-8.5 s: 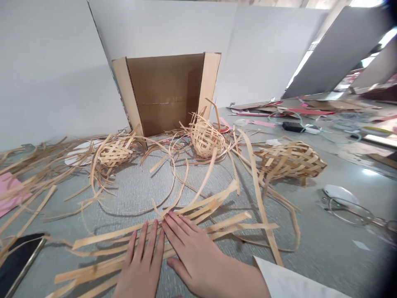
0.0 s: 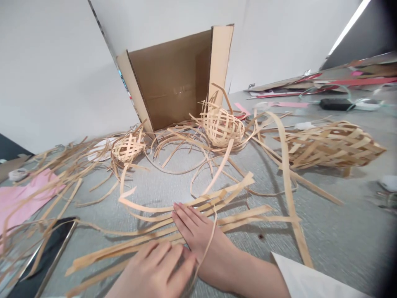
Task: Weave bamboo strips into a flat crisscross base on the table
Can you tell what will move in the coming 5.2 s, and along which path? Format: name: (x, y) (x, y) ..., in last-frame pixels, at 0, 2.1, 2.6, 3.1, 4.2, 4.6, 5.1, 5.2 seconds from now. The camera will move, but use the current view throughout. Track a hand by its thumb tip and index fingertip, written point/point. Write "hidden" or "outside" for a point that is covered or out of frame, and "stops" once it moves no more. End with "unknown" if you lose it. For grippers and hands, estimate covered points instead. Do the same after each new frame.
long thin bamboo strip: hidden hidden (192, 239) (215, 263) (143, 233) (119, 223) (168, 98) (124, 95)
right hand: (179, 242)/(171, 213) (178, 248)/(171, 214) (179, 248)/(171, 214) (178, 234)/(169, 215) (177, 247)/(171, 215) (178, 247)/(171, 215) (183, 245)/(169, 217) (184, 243)/(168, 218)

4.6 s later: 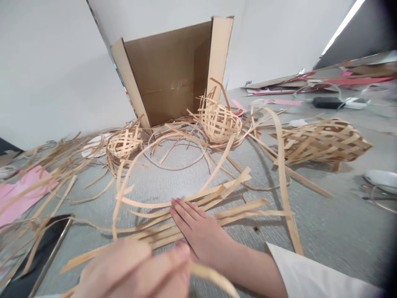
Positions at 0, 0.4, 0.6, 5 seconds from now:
long thin bamboo strip: (116, 219) (168, 88) (121, 82) hidden
left hand: (153, 267)/(153, 264) (108, 186)/(118, 182) (97, 196)/(114, 172) unknown
right hand: (176, 241)/(168, 211) (181, 239)/(167, 212) (182, 238)/(166, 213) (178, 240)/(161, 224)

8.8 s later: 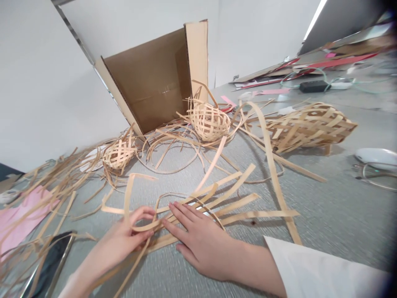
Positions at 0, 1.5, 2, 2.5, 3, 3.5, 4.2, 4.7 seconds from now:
long thin bamboo strip: (152, 229) (156, 235) (148, 222) (147, 220) (145, 210) (144, 207) (155, 228) (152, 223)
left hand: (155, 229)/(158, 216) (135, 255)/(140, 243) (139, 243)/(150, 238) (146, 225)/(147, 233) (142, 213)/(143, 223) (143, 211)/(144, 220) (164, 221)/(163, 217) (139, 250)/(140, 221)
right hand: (174, 247)/(162, 221) (168, 248)/(155, 223) (169, 248)/(155, 224) (169, 248)/(156, 221) (167, 248)/(161, 215) (167, 248)/(165, 211) unknown

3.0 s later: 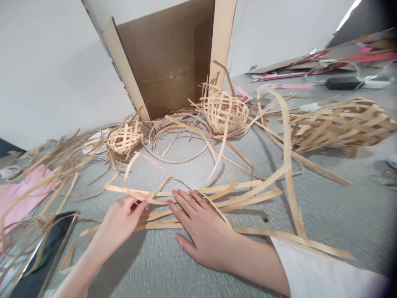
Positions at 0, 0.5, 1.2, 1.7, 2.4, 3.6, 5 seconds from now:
long thin bamboo strip: (151, 197) (150, 194) (161, 216) (158, 210) hidden (131, 199) (125, 197)
bunch of parallel bamboo strips: (169, 215) (171, 214) (177, 218) (171, 216) stops
left hand: (148, 199)/(148, 209) (150, 197)/(149, 206) (171, 210)/(168, 205) (143, 235)/(144, 207) unknown

